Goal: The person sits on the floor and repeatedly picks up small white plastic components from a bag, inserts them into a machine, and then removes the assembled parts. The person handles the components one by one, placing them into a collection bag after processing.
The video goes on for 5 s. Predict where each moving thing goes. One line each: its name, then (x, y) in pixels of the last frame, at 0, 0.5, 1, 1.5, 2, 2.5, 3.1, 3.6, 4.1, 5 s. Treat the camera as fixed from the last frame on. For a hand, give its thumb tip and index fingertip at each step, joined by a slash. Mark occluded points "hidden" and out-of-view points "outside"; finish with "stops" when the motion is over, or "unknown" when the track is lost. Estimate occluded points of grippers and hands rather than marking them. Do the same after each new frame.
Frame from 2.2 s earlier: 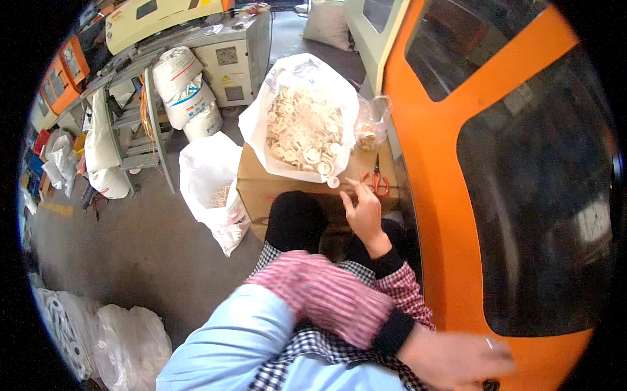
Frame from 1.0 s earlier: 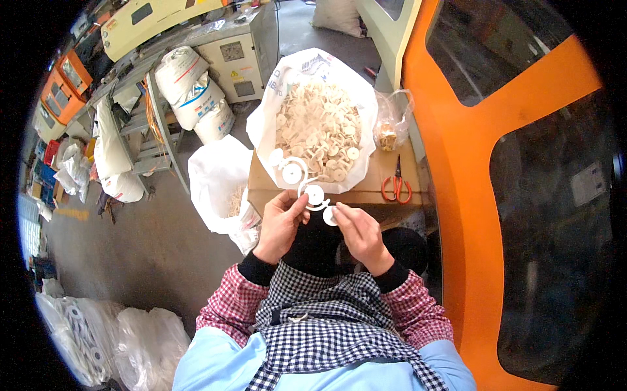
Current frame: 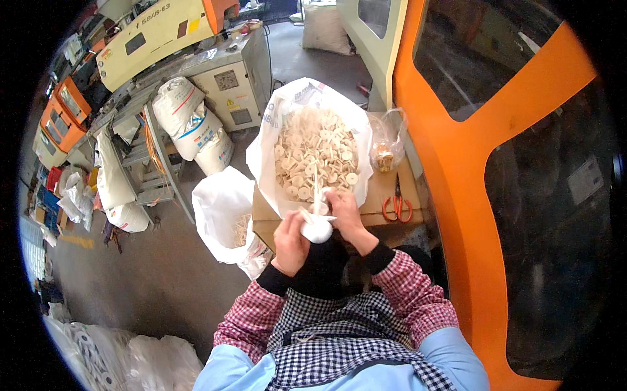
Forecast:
white molded plastic runner with discs: (316, 210) (306, 193) (312, 192) (322, 206) (322, 210) (311, 229) (292, 226) (294, 229) (293, 230) hidden
left hand: (305, 223)/(307, 212) (304, 206)/(305, 206) (304, 207)/(304, 202) (306, 216)/(308, 209) (303, 212)/(309, 212) (302, 232)/(305, 221) (288, 224)/(298, 227) (287, 225)/(296, 229) (289, 236)/(296, 242) (231, 224)/(219, 217)
right hand: (330, 188)/(326, 200) (328, 216)/(321, 206) (329, 175)/(322, 154) (335, 190)/(331, 182) (322, 209)/(315, 189) (322, 197)/(329, 210) (311, 227)/(301, 222) (306, 246)/(299, 232) (308, 238)/(308, 239) (366, 234)/(361, 231)

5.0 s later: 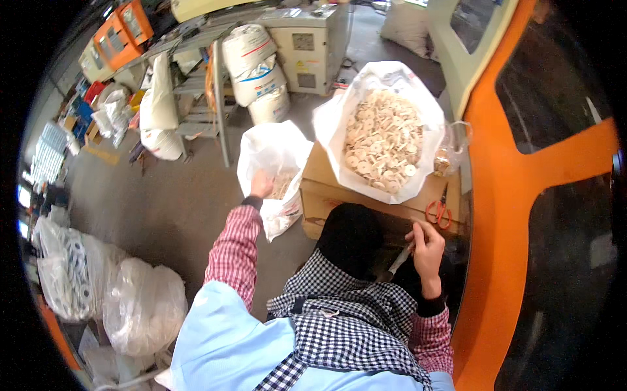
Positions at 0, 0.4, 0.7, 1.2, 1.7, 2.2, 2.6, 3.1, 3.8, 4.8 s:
orange sliding machine door: (554, 230) (554, 230) (554, 230) (594, 274) (590, 188) (542, 132) (564, 142) hidden hidden hidden
handful of small metal inserts: hidden hidden hidden hidden hidden hidden hidden (488, 339) (484, 332) (433, 294)
left hand: (275, 175)/(265, 165) (392, 253)/(401, 248) (436, 289)/(447, 292) (460, 288)/(470, 284) (517, 335)/(530, 322) (502, 215)/(522, 197) (537, 211)/(534, 180) (499, 324)/(490, 338) (495, 324)/(491, 332) (438, 287)/(436, 297)
right hand: (414, 223)/(409, 219) (481, 345)/(484, 350) unknown

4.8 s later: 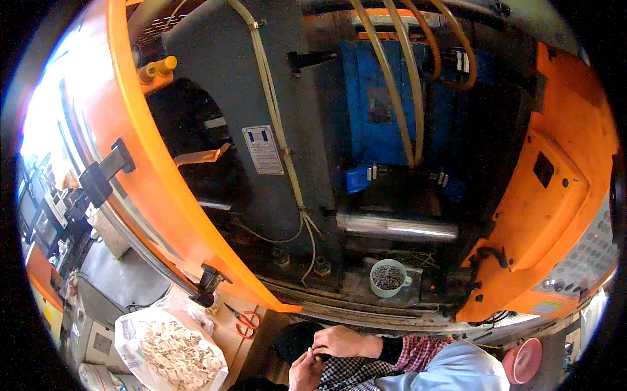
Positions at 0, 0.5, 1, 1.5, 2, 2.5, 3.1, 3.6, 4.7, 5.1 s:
white molded plastic runner with discs: hidden hidden hidden hidden (332, 97) (335, 102) (323, 156) (196, 356) (215, 360) (215, 360)
handful of small metal inserts: (312, 354) (311, 364) (314, 354) (312, 353) (306, 352) (306, 352) (311, 352) (275, 384) (315, 274) (318, 286)
left hand: (308, 347)/(317, 350) (309, 359)/(318, 355) (311, 355)/(306, 351) (306, 355)/(308, 350) (302, 348)/(309, 346) (300, 348)/(307, 347) (308, 351)/(316, 353) (267, 383)/(273, 381) (310, 274)/(318, 266) (318, 283)/(325, 285)
right hand: (316, 354)/(315, 349) (314, 363)/(315, 358) (326, 267)/(325, 262) (345, 173)/(347, 166) (350, 109)/(357, 110) (352, 96)/(347, 100) (361, 160)/(359, 158) (207, 356)/(202, 349) (333, 158)/(336, 156) (340, 124)/(344, 126)

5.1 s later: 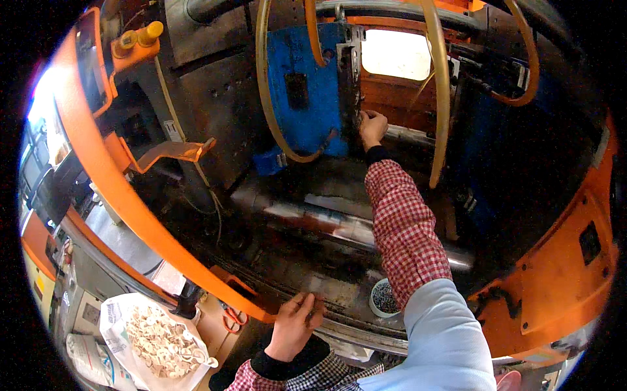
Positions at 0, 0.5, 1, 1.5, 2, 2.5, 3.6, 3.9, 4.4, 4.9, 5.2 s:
handful of small metal inserts: (313, 300) (315, 299) (308, 267) (306, 256) (315, 268) (310, 283) (292, 262) (298, 255) (304, 268) (302, 285) (304, 283)
left hand: (313, 298)/(321, 300) (314, 294)/(324, 297) (303, 260)/(313, 268) (297, 250)/(311, 258) (307, 262)/(320, 269) (306, 277)/(318, 284) (290, 257)/(302, 267) (292, 250)/(310, 261) (296, 262)/(315, 270) (297, 279)/(313, 288) (299, 277)/(316, 287)
right hand: (364, 114)/(368, 117) (356, 116)/(360, 112) (358, 124)/(359, 120) (314, 258)/(314, 248) (361, 112)/(364, 110) (362, 97)/(366, 95) (312, 199)/(311, 193) (305, 260)/(303, 250) (353, 135)/(354, 131) (368, 81)/(371, 75) (362, 76)/(370, 67)

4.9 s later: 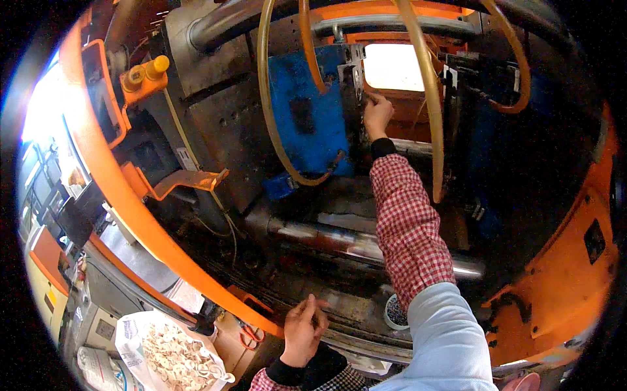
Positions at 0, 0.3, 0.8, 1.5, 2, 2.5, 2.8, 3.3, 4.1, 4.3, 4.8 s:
orange sliding machine door: (106, 191) (106, 191) (106, 191) (106, 191) (106, 191) (106, 191) (106, 191) (106, 191) (106, 191) (99, 183) (129, 278)
handful of small metal inserts: (315, 302) (317, 300) (320, 308) (311, 290) hidden hidden hidden hidden hidden hidden hidden
left hand: (310, 296)/(326, 304) (312, 295)/(329, 304) (320, 305)/(326, 297) (297, 288)/(328, 287) (292, 295)/(323, 293) (301, 321)/(321, 320) (307, 321)/(328, 321) (307, 322)/(326, 322) (183, 305)/(164, 292) (184, 287)/(188, 290) (324, 382)/(319, 364)
right hand: (368, 99)/(371, 93) (362, 95)/(369, 85) (359, 108)/(365, 95) (318, 299)/(317, 289) (343, 154)/(343, 150) (359, 78)/(362, 78) (360, 78)/(363, 77) (362, 80)/(363, 78) (354, 115)/(346, 105) (286, 318)/(276, 313) outside

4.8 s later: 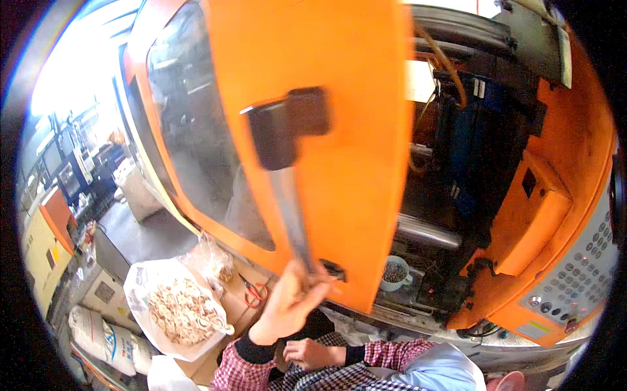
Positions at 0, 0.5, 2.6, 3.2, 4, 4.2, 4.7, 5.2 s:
white molded plastic runner with discs: (216, 322) (216, 322) (226, 352) (173, 350) (186, 344) (190, 340) (196, 344) (204, 350)
orange sliding machine door: (250, 142) (294, 212) hidden hidden hidden hidden hidden hidden
left hand: (327, 286)/(325, 272) (501, 342)/(506, 308) (214, 366)/(207, 357) (181, 355)/(184, 352) (190, 355)/(188, 350) (191, 357)/(186, 351) (202, 355)/(200, 351) (205, 364)/(202, 359)
right hand: (296, 363)/(290, 360) (318, 359)/(311, 358) (212, 335)/(218, 344) (190, 299)/(194, 301) (205, 345)/(203, 343) (195, 325)/(201, 325) (182, 328)/(170, 324) (195, 333)/(194, 334)

